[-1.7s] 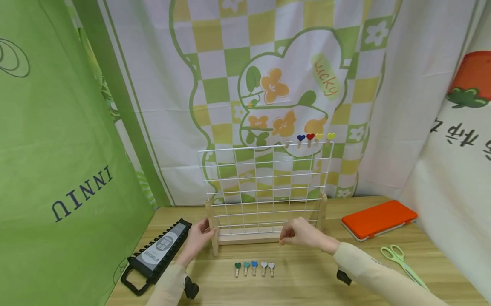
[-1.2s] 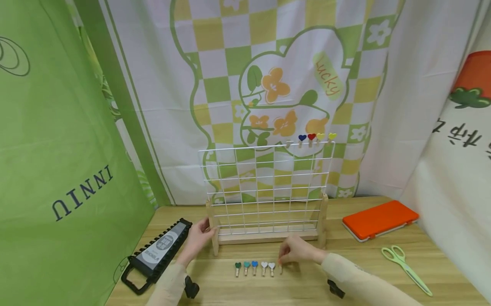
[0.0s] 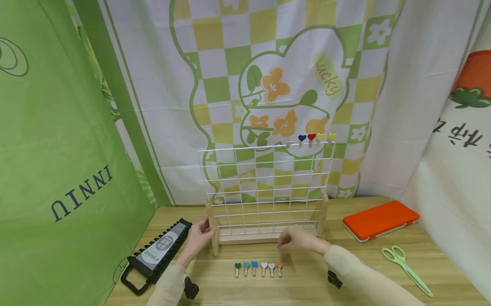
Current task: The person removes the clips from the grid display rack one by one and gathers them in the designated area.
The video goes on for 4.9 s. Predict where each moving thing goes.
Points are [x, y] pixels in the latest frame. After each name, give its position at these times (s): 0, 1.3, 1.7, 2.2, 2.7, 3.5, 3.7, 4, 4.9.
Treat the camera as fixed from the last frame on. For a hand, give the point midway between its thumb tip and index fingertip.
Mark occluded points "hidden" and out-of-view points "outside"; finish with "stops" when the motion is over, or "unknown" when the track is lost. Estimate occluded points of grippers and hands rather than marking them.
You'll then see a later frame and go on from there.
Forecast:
white heart clip: [290, 141] [289, 143] [289, 142] [291, 146] [289, 208] [289, 267] stops
right hand: [281, 247] [290, 142] [293, 141] [294, 145] [291, 205] [290, 259] [289, 260] [289, 261] [289, 212]

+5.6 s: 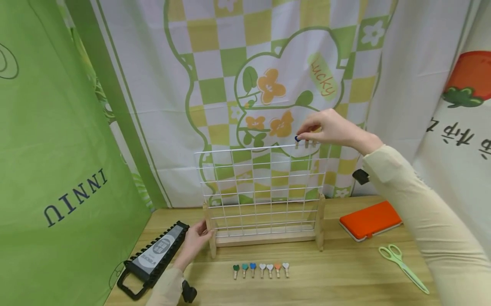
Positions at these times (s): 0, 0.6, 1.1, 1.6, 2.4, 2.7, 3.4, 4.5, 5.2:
navy heart clip: [297, 141] [297, 141] [299, 136] [299, 180] [294, 263] [294, 267] stops
right hand: [301, 139] [301, 139] [303, 133] [303, 178] [296, 255] [296, 259] [295, 261] [311, 136] [308, 138]

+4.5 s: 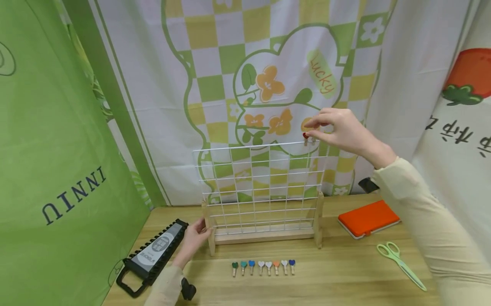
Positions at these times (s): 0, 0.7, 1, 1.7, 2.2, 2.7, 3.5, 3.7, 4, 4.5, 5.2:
red heart clip: [305, 138] [305, 138] [304, 134] [297, 201] [301, 256] [301, 266] stops
right hand: [310, 134] [307, 137] [306, 131] [300, 197] [301, 249] [301, 258] [301, 248] [305, 216] [321, 154] [316, 134] [317, 131]

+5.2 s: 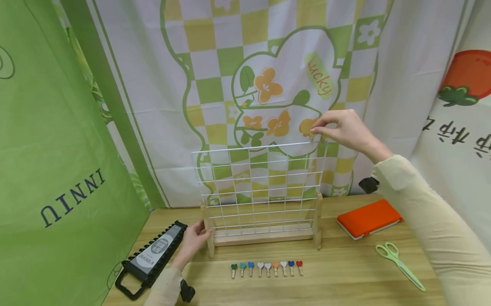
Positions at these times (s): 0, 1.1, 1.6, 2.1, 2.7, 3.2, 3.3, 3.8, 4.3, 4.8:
yellow heart clip: [312, 136] [311, 218] [312, 265] [308, 268] stops
right hand: [315, 132] [312, 212] [311, 255] [307, 259] [307, 259] [308, 235] [311, 221] [330, 143] [325, 136] [327, 136]

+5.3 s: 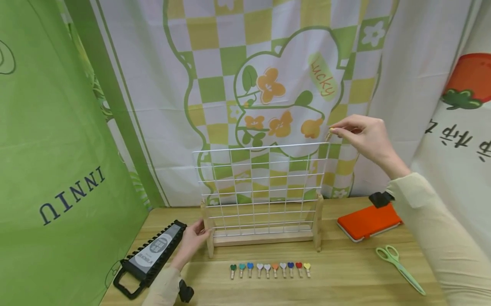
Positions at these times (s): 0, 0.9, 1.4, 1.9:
yellow heart clip: [329, 134] [320, 219] [317, 266] [314, 268]
right hand: [334, 132] [323, 215] [318, 259] [314, 260]

